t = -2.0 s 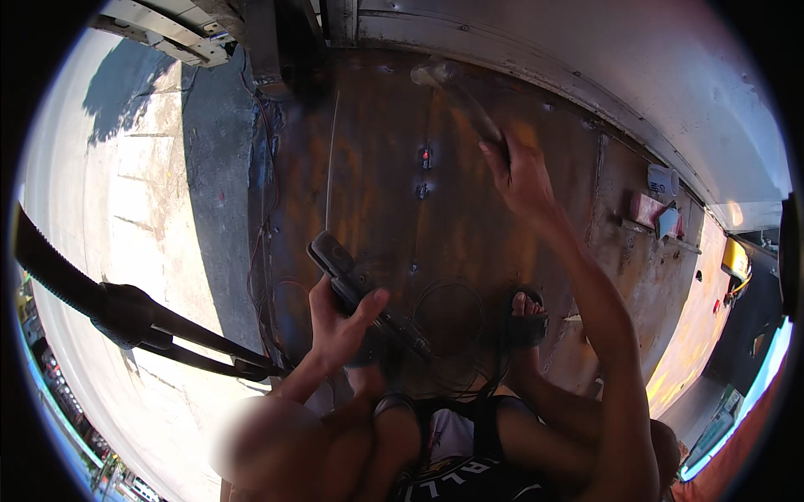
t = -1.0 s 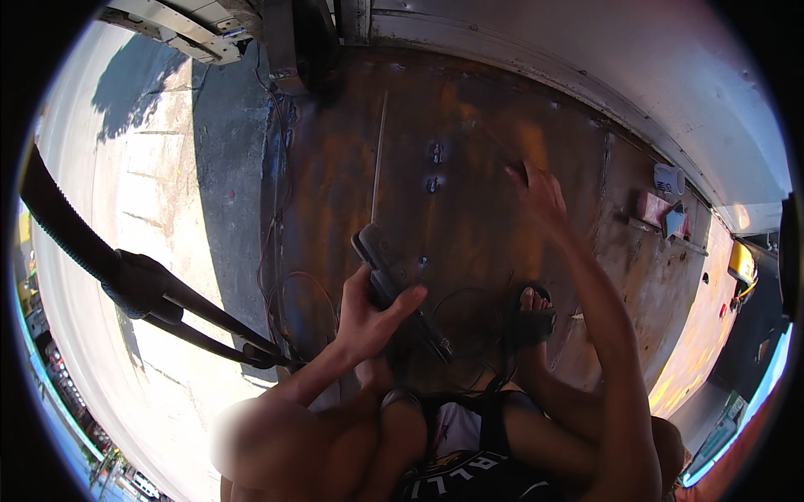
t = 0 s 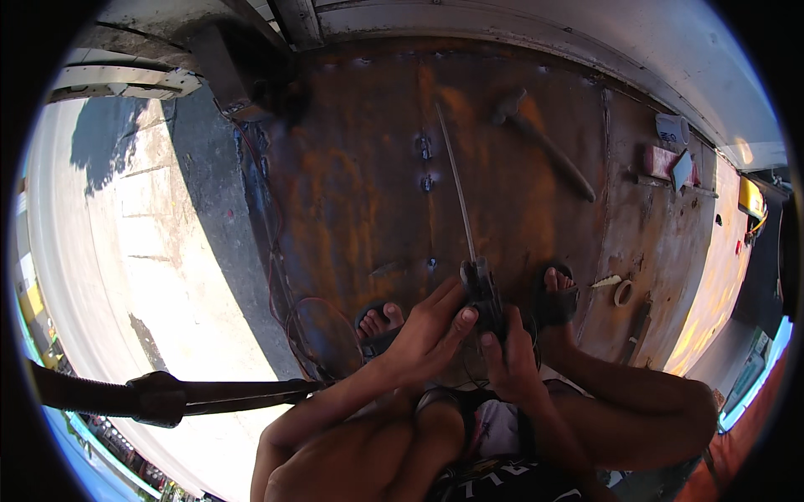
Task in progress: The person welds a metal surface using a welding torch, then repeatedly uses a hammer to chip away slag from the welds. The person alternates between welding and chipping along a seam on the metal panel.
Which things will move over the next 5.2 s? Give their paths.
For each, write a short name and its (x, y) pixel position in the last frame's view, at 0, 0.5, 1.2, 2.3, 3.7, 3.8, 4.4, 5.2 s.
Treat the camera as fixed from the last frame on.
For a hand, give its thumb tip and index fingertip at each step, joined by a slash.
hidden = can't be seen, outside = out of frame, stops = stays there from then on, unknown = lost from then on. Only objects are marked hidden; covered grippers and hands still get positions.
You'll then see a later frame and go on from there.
black welding electrode holder with rod: (484, 295) (460, 291) stops
left hand: (475, 310)/(480, 289) (451, 301)/(464, 290) (448, 299)/(457, 293) stops
right hand: (480, 336)/(490, 301) (463, 324)/(477, 287) (460, 321)/(471, 289) stops

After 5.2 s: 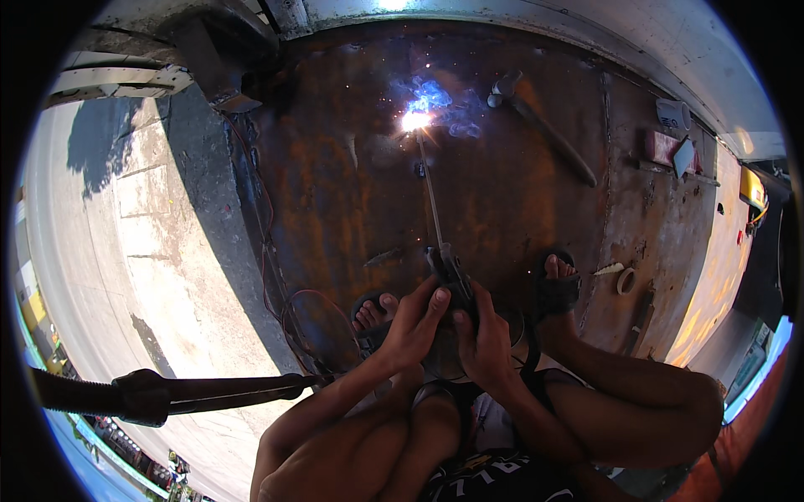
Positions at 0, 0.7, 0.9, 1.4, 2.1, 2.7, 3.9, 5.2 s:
black welding electrode holder with rod: (452, 276) (408, 272) (385, 263) (397, 292) (392, 283) (395, 279) (390, 272) (383, 276)
long-handled hammer: (544, 124) (544, 124) (544, 124) (538, 127) (491, 110) (488, 114) (478, 129) (461, 106)
left hand: (443, 287)/(454, 284) (422, 283)/(421, 251) (390, 268)/(393, 253) (406, 297)/(411, 275) (399, 281)/(405, 272) (404, 275)/(411, 266) (397, 271)/(404, 259) (386, 279)/(395, 265)
right hand: (457, 311)/(468, 278) (435, 308)/(437, 263) (537, 151)/(547, 135) (544, 152)/(559, 145) (498, 152)/(510, 150) (497, 152)/(502, 140) (489, 143)/(503, 143) (473, 131)/(488, 143)

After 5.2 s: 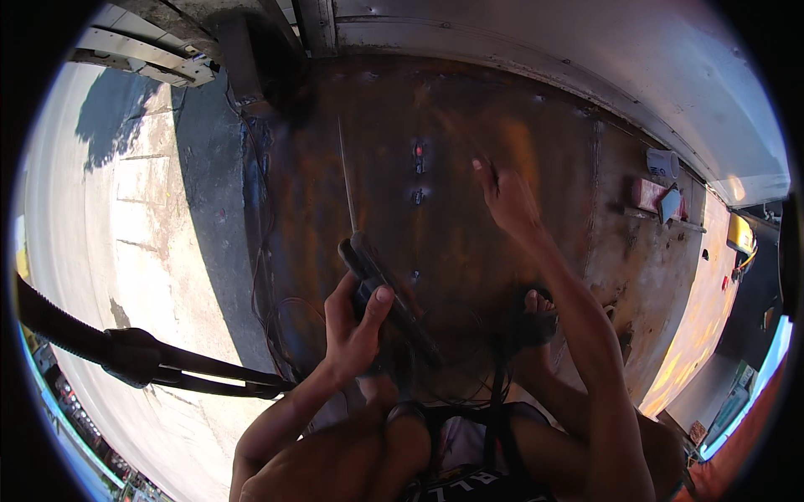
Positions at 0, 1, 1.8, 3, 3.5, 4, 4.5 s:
black welding electrode holder with rod: (379, 284) (396, 282) (420, 266) (438, 274) stops
long-handled hammer: (467, 142) (480, 124) (524, 178) stops
left hand: (384, 285)/(391, 276) (410, 287)/(404, 277) (405, 261)/(422, 268) (430, 271)/(443, 273) stops
right hand: (475, 166)/(488, 180) (495, 140)/(506, 150) (452, 289)/(467, 254) (442, 311)/(462, 266) stops

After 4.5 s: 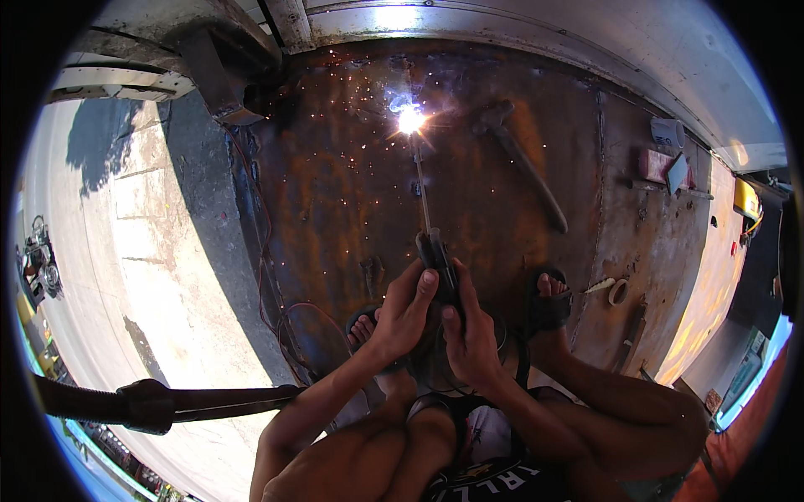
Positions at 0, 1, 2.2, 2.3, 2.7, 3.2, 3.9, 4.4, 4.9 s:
black welding electrode holder with rod: (441, 269) (441, 269) (440, 269) (440, 269) (440, 270) (439, 269) (435, 275) (390, 282) (377, 280)
long-handled hammer: (524, 164) (524, 164) (524, 164) (524, 164) (524, 164) (524, 164) (524, 164) (524, 164) (471, 150)
left hand: (432, 269)/(445, 268) (431, 269)/(445, 268) (430, 268)/(445, 269) (430, 267)/(446, 268) (428, 270)/(444, 270) (429, 268)/(445, 269) (422, 274)/(436, 270) (363, 277)/(402, 274) (350, 275)/(386, 271)

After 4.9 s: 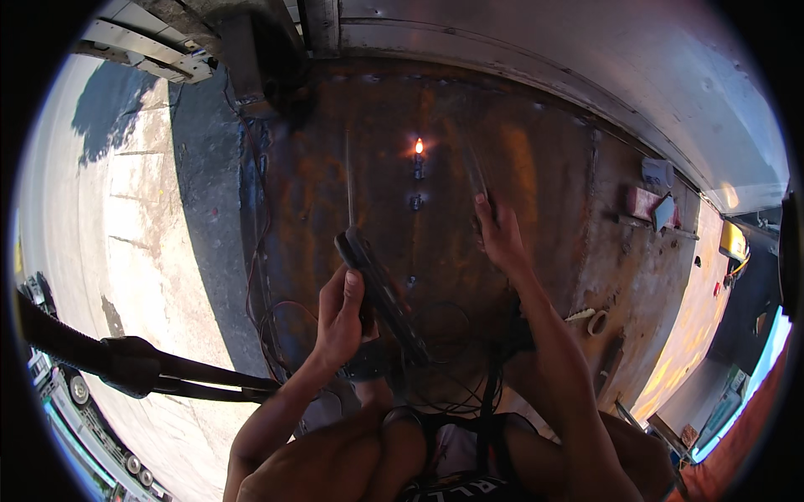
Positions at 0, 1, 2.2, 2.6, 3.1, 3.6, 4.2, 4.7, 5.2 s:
black welding electrode holder with rod: (373, 280) (367, 284) (378, 282) (387, 281) (382, 285) (387, 290) (384, 283) (383, 280) (390, 265)
long-handled hammer: (474, 169) (518, 109) (482, 146) (485, 143) (470, 168) (457, 148) (475, 123) (524, 173) (531, 181)
left hand: (349, 271)/(382, 274) (344, 279)/(374, 281) (356, 278)/(390, 279) (364, 278)/(394, 281) (358, 270)/(391, 268) (365, 281)/(397, 283) (360, 274)/(397, 276) (357, 260)/(395, 271) (370, 245)/(398, 260)
right hand: (477, 197)/(475, 210) (518, 170)/(505, 181) (490, 168)/(503, 164) (492, 167)/(505, 157) (478, 177)/(489, 177) (477, 182)/(488, 199) (487, 171)/(483, 194) (533, 200)/(548, 199) (466, 246)/(473, 230)

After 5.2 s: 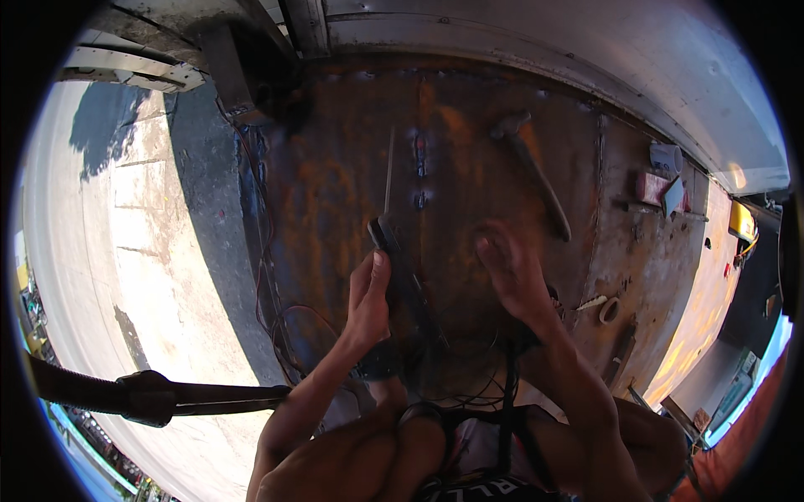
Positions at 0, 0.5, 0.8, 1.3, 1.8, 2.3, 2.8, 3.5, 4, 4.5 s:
black welding electrode holder with rod: (400, 269) (417, 255) (423, 256) (425, 253) (424, 252) (424, 253) (412, 266) (431, 249) stops
left hand: (377, 250)/(407, 262) (396, 239)/(418, 251) (404, 239)/(426, 253) (407, 236)/(428, 250) (406, 238)/(426, 253) (407, 238)/(424, 253) (382, 248)/(429, 248) (415, 241)/(437, 246) stops
right hand: (477, 245)/(484, 226) (422, 292)/(445, 241) (425, 292)/(450, 243) (427, 288)/(449, 240) (426, 289)/(449, 241) (426, 288)/(450, 241) (434, 298)/(432, 248) (440, 284)/(457, 236) stops

